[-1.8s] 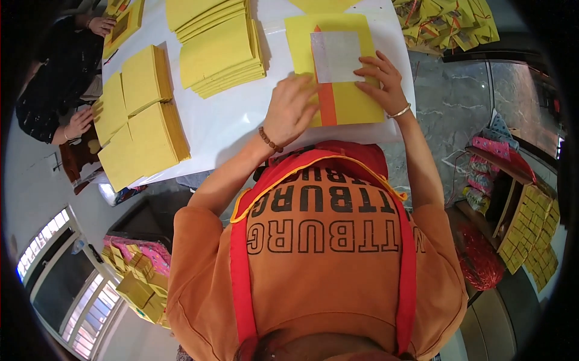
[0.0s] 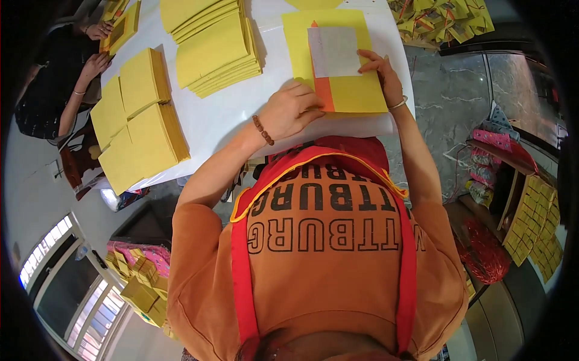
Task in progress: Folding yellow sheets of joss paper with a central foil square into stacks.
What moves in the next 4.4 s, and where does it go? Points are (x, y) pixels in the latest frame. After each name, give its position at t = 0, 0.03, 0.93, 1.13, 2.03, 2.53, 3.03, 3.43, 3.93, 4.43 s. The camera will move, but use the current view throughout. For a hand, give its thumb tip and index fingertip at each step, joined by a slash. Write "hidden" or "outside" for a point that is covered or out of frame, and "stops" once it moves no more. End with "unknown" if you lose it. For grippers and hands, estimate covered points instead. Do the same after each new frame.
yellow joss paper sheaf with foil square: (333, 63) (333, 63) (332, 60) (332, 60) (337, 64) (337, 56) (333, 41) (331, 39) (331, 39) (328, 35)
left hand: (318, 115)/(320, 105) (318, 113)/(319, 105) (311, 97)/(310, 99) (311, 96)/(309, 100) (298, 81)/(312, 65) (304, 73)/(311, 61) (304, 51)/(299, 63) (302, 51)/(297, 61) (299, 50)/(291, 64) (332, 63)/(330, 34)
right hand: (381, 60)/(361, 70) (381, 60)/(361, 70) (386, 58)/(361, 71) (386, 57)/(361, 70) (363, 78)/(361, 69) (367, 70)/(363, 63) (363, 57)/(365, 40) (363, 52)/(362, 45) (362, 48)/(363, 42) (362, 48)/(363, 42)

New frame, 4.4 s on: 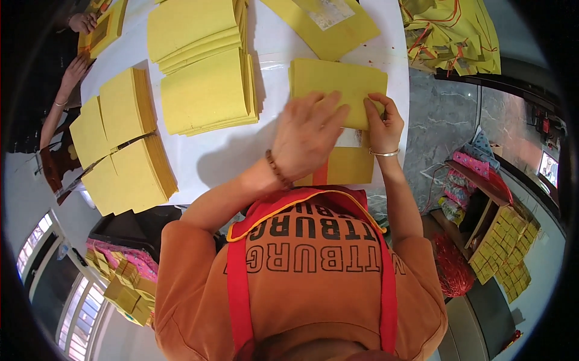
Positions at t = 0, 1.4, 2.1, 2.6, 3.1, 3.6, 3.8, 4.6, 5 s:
yellow joss paper sheaf with foil square: (338, 93) (337, 92) (204, 86) (216, 84) (210, 79) (203, 84) stops
left hand: (336, 130)/(343, 101) (328, 126)/(345, 105) (194, 109)/(200, 90) (227, 119)/(214, 93) (212, 101)/(204, 88) (301, 170)/(308, 155) (308, 175)/(312, 162) (307, 155)/(305, 155) (308, 148)/(305, 152)
right hand: (368, 103)/(370, 96) (348, 109)/(349, 79) (370, 112)/(369, 94) (253, 128)/(246, 106) (344, 131)/(340, 116) (342, 130)/(340, 115) (343, 129)/(341, 115) (374, 116)/(347, 113) (379, 117)/(349, 111)

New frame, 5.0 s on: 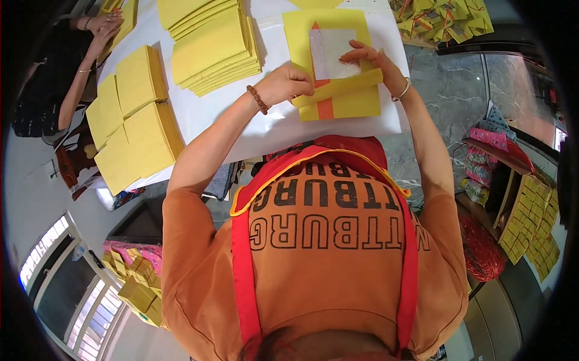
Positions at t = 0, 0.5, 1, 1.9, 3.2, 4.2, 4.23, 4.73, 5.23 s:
yellow joss paper sheaf with foil square: (333, 60) (334, 57) (335, 86) (327, 63) (327, 59) (321, 58) (320, 59) (201, 38) (209, 46)
left hand: (311, 88)/(309, 95) (303, 94)/(312, 77) (296, 111)/(308, 99) (297, 76)/(294, 82) (339, 91)/(339, 66) (331, 88)/(339, 69) (331, 86)/(339, 67) (199, 63)/(204, 44) (218, 69)/(208, 48)
right hand: (373, 51)/(346, 56) (359, 81)/(348, 69) (371, 102)/(364, 96) (360, 75)/(358, 65) (335, 83)/(332, 56) (364, 59)/(357, 33) (364, 56)/(358, 31) (388, 48)/(382, 37) (248, 35)/(251, 37)

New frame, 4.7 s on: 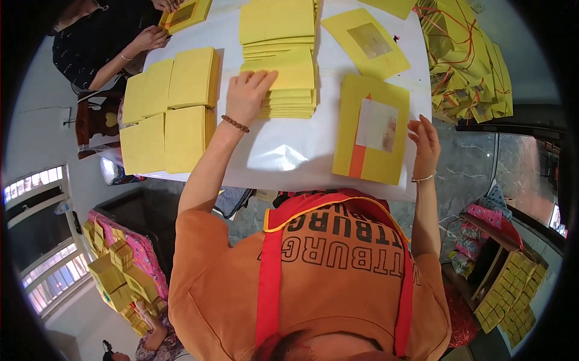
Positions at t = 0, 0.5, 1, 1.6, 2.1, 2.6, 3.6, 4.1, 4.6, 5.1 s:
stack of folded yellow joss paper: (281, 88) (281, 88) (282, 91) (270, 106) (272, 114) (270, 103) (243, 89) (269, 84) stops
left hand: (262, 89)/(274, 74) (274, 100)/(271, 76) (263, 88)/(248, 92) (262, 133)/(229, 103) (272, 151)/(231, 105) (269, 131)/(244, 99) (259, 120)/(228, 89) (284, 117)/(248, 82) (273, 121)/(243, 92) (267, 122)/(241, 89)
right hand: (421, 128)/(419, 117) (312, 81)/(310, 82) (302, 92)/(307, 86) (302, 127)/(295, 93) (307, 140)/(292, 87) (297, 117)/(288, 83) (303, 120)/(274, 56) (300, 109)/(291, 94) (298, 92)/(290, 82) (297, 88)/(289, 74)

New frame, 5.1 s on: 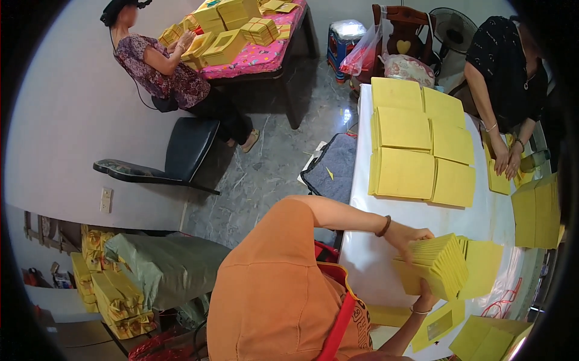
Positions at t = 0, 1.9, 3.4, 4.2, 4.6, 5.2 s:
stack of folded yellow joss paper: (434, 266) (423, 238) (413, 265) (441, 282) (448, 279) (456, 282)
left hand: (409, 264)/(437, 242) (394, 196)/(410, 191) (436, 225)/(430, 226) (453, 235)/(467, 224) (453, 249)/(477, 260) (444, 254)/(477, 232)
right hand: (422, 278)/(433, 270) (410, 290)/(443, 284) (423, 284)/(416, 273) (437, 306)/(447, 289) (444, 301)/(455, 282) (441, 308)/(457, 305)

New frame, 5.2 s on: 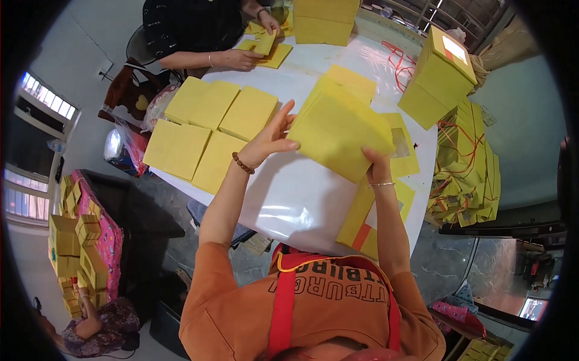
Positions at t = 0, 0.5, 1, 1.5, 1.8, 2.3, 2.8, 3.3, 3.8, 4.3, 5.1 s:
stack of folded yellow joss paper: (340, 129) (327, 123) (326, 147) (352, 169) (399, 193) (481, 258) (353, 195) (308, 170) (312, 176) (359, 164) (351, 167)
left hand: (294, 148)/(290, 102) (291, 150)/(294, 109) (292, 169)/(298, 136) (296, 154)/(308, 141) (317, 159)/(322, 150) (357, 166)/(365, 163) (299, 162)/(315, 150) (281, 186)/(280, 171) (292, 193)/(288, 161) (326, 168)/(323, 130) (328, 158)/(328, 139)
right hand: (362, 150)/(369, 128) (343, 149)/(361, 112) (342, 167)/(356, 134) (380, 184)/(368, 169) (422, 214)/(412, 198) (459, 297)/(470, 274) (378, 218)/(395, 187) (326, 196)/(349, 162) (329, 189)/(340, 161) (379, 177)/(364, 162) (364, 181)/(350, 166)

